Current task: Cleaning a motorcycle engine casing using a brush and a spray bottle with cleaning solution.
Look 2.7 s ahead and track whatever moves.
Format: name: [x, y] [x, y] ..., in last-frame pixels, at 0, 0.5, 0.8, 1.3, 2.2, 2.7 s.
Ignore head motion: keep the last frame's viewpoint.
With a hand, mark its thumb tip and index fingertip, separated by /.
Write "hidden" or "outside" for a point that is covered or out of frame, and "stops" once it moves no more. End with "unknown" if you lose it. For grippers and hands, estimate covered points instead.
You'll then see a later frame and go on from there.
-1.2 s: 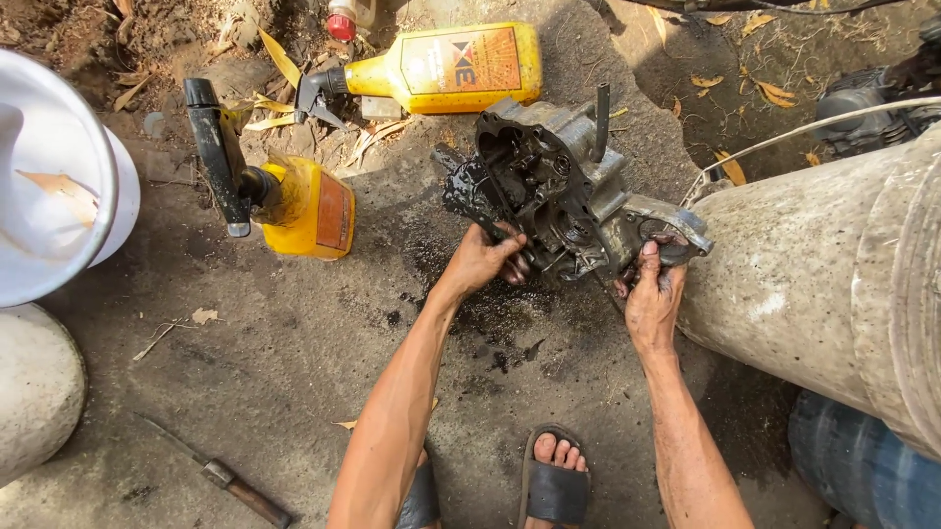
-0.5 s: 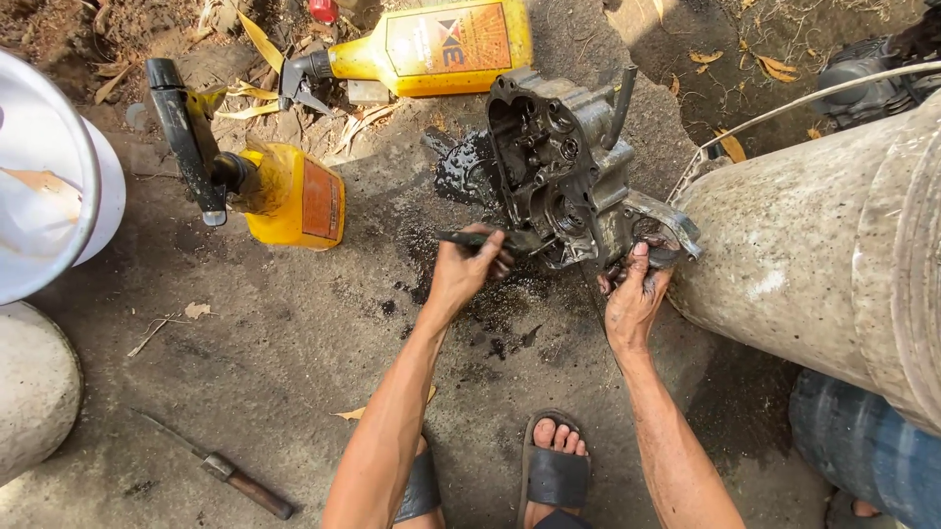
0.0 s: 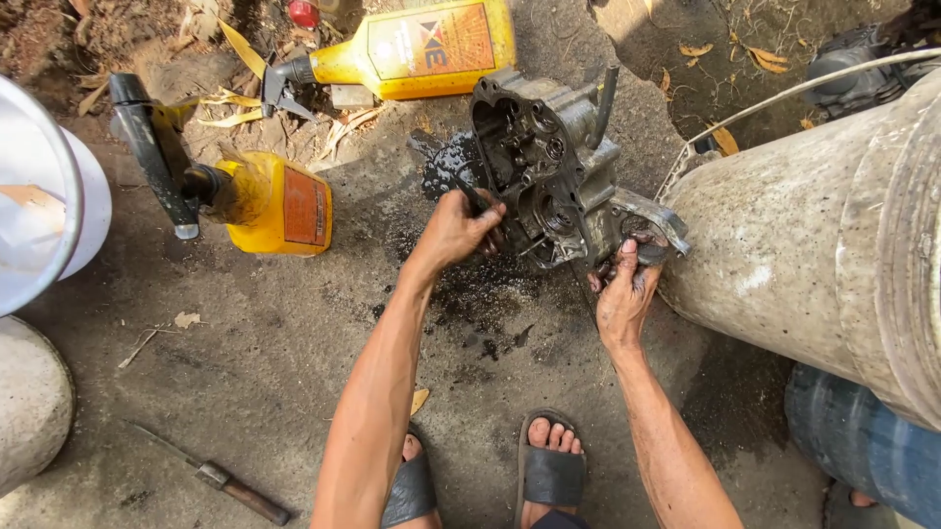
dark-handled cleaning brush: [482, 206] [490, 206] [487, 207] [478, 223] [476, 274] [428, 273]
left hand: [507, 213]/[501, 217] [513, 208]/[504, 216] [512, 211]/[504, 219] [503, 223]/[498, 225] [490, 271]/[488, 264] [437, 264]/[445, 257]

